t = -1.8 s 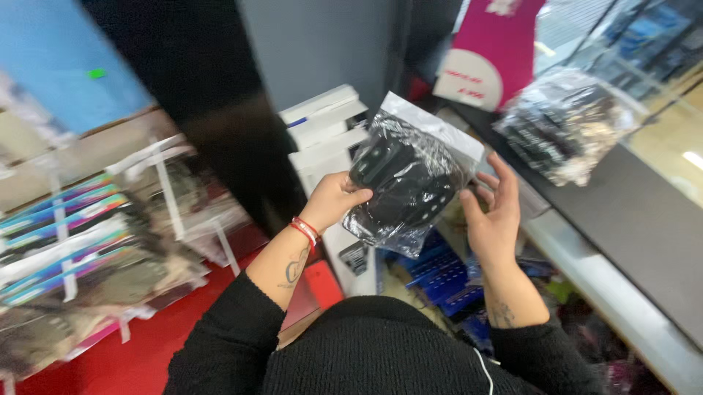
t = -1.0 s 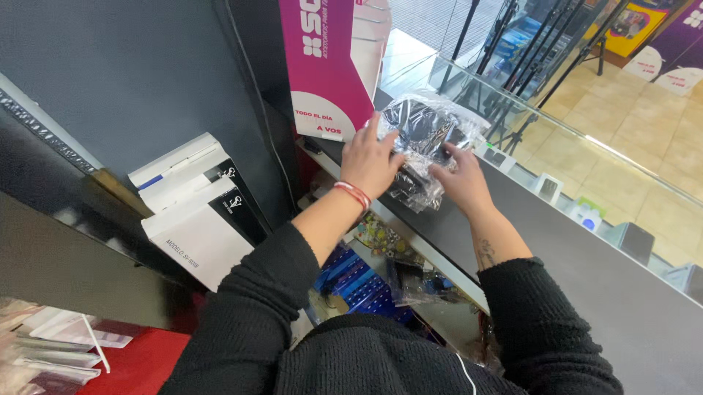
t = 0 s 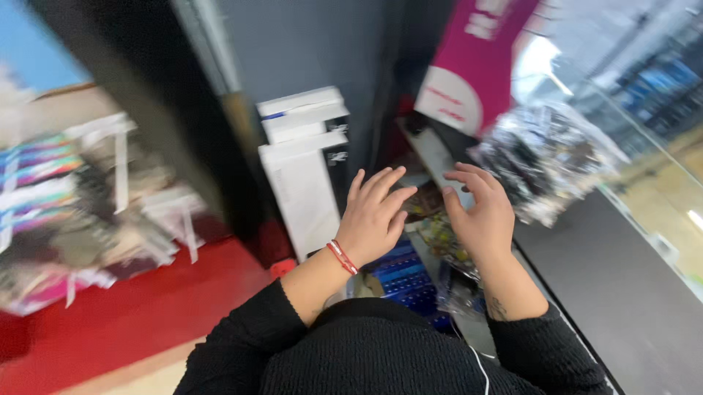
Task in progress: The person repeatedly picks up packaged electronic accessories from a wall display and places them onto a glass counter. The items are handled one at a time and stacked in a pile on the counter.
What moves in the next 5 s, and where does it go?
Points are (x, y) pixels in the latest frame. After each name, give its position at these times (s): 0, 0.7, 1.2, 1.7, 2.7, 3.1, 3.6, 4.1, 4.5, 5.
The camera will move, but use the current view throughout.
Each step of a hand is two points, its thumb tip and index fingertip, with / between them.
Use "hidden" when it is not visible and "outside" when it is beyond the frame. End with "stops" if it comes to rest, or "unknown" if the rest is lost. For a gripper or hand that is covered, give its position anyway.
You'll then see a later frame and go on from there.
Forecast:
black armband in clear bag with white header: (123, 170) (123, 170) (160, 148) (156, 177) (143, 228) (234, 243) (433, 187) (587, 122) (580, 135) (585, 138)
left hand: (404, 212)/(414, 189) (139, 217)/(133, 192) (151, 139)/(155, 126) (152, 152)/(163, 153) (142, 236)/(150, 218) (228, 271)/(235, 251) (388, 190)/(385, 186) (540, 116)/(528, 114) (535, 151)/(534, 142) (512, 145)/(514, 137)
right hand: (451, 188)/(446, 175) (156, 221)/(152, 203) (153, 212)/(151, 204) (154, 211)/(153, 201) (166, 222)/(168, 207) (272, 216)/(266, 208) (471, 225)/(500, 194) (555, 186)/(540, 153) (545, 176)/(536, 144) (520, 172)/(518, 144)

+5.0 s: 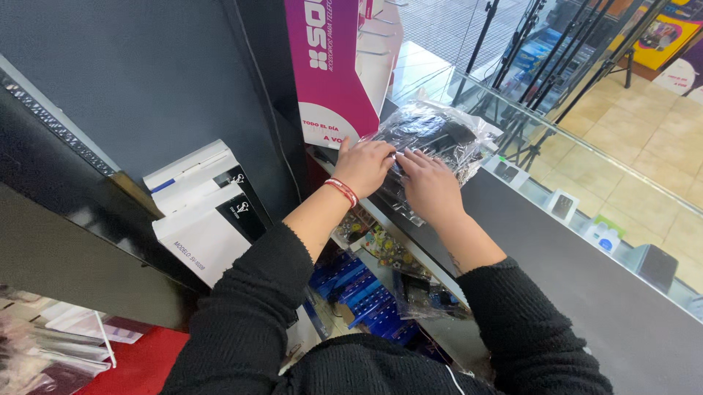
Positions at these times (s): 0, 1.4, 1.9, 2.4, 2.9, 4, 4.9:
black armband in clear bag with white header: (437, 140) (342, 196) hidden hidden hidden hidden hidden
black armband in clear bag with white header: outside outside outside (29, 249) (60, 285) (93, 356) (421, 182)
left hand: (392, 157)/(395, 148) (158, 314)/(162, 304) outside (14, 239)/outside (15, 276)/(30, 270) outside/(10, 352) (352, 185)/(360, 181)
right hand: (405, 181)/(395, 155) (178, 310)/(154, 306) outside (43, 366)/(3, 345) (50, 362)/(8, 343) (102, 326)/(90, 321) (395, 264)/(424, 223)

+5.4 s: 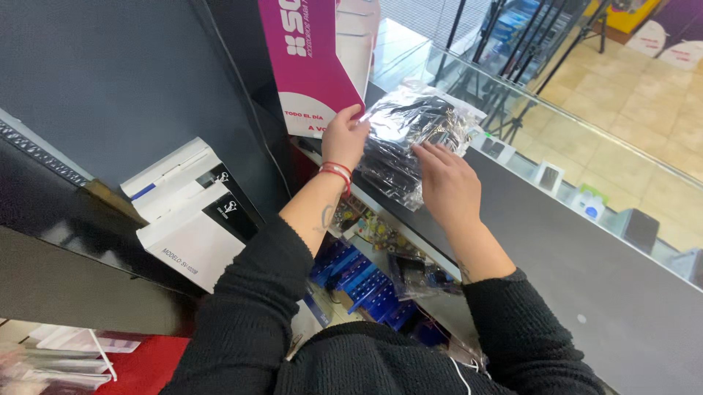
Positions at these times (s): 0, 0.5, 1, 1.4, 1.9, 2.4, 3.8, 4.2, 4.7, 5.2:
black armband in bag with rainbow ONLY header: outside outside outside outside outside outside (341, 312) (482, 264) (489, 228) (495, 201)
left hand: (369, 122)/(359, 106) (349, 167)/(348, 151) (216, 295)/(219, 293) outside outside outside (307, 288)/(307, 274) (428, 269)/(428, 231) (457, 248)/(450, 227) (471, 239)/(469, 220)
right hand: (423, 163)/(414, 149) (386, 174)/(389, 151) (222, 291)/(210, 290) outside outside outside (388, 330)/(405, 313) (521, 278)/(528, 279) (479, 257)/(499, 239) (474, 218)/(497, 205)

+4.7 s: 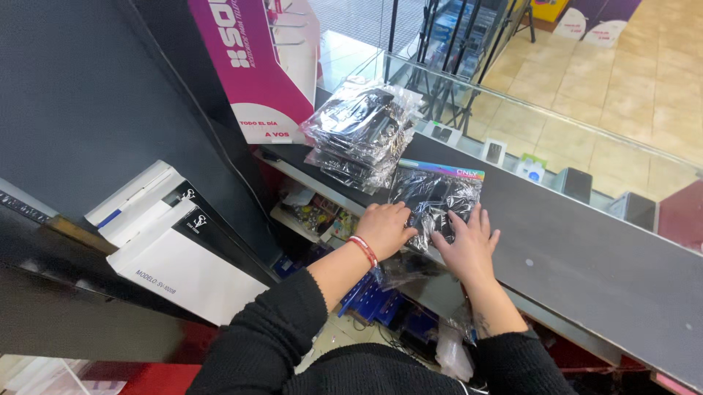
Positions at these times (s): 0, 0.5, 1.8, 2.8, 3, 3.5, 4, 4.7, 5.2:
black armband in bag with rainbow ONLY header: (434, 205) (437, 182) (424, 184) stops
black armband in bag with rainbow ONLY header: outside outside outside outside outside outside outside outside (206, 378)
left hand: (415, 231)/(407, 213) (426, 220)/(422, 203) (196, 375)/(159, 352) outside outside outside outside outside (146, 387)/(154, 373)
right hand: (433, 234)/(449, 215) (426, 202)/(445, 187) (218, 327)/(197, 326) outside outside outside outside outside (256, 392)/(253, 375)

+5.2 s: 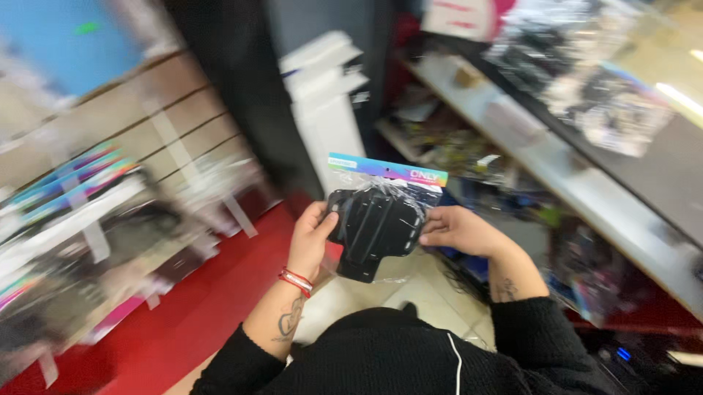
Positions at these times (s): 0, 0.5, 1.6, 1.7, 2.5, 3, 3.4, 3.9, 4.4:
black armband in bag with rainbow ONLY header: (379, 222) (564, 190) (626, 106) stops
left hand: (335, 213)/(340, 205) (503, 186)/(497, 155) (567, 139)/(577, 131) (566, 139)/(576, 129) (443, 199)/(446, 188) (324, 243)/(323, 235) (180, 282)/(171, 267) (134, 273)/(129, 250) (133, 273)/(137, 259)
right hand: (423, 243)/(417, 231) (602, 210)/(602, 202) (604, 134)/(617, 119) (606, 134)/(619, 119) (480, 180)/(473, 178) (351, 223)/(344, 225) (207, 260)/(184, 249) (133, 235)/(100, 208) (128, 214)/(117, 202)

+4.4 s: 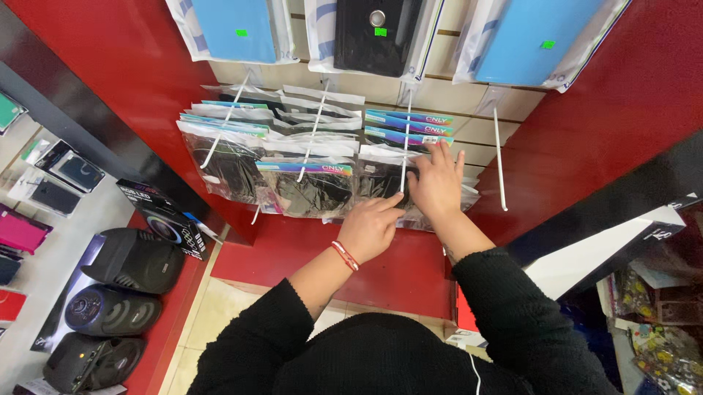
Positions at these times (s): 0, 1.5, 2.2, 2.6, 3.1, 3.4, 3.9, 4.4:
black armband in clear bag with white header: (395, 181) (557, 296) outside outside outside outside outside hidden
left hand: (392, 221)/(402, 214) (526, 263)/(530, 258) outside outside outside outside outside (470, 263)/(478, 244)
right hand: (411, 176)/(413, 163) (602, 318)/(620, 310) outside outside outside outside outside (481, 269)/(476, 249)

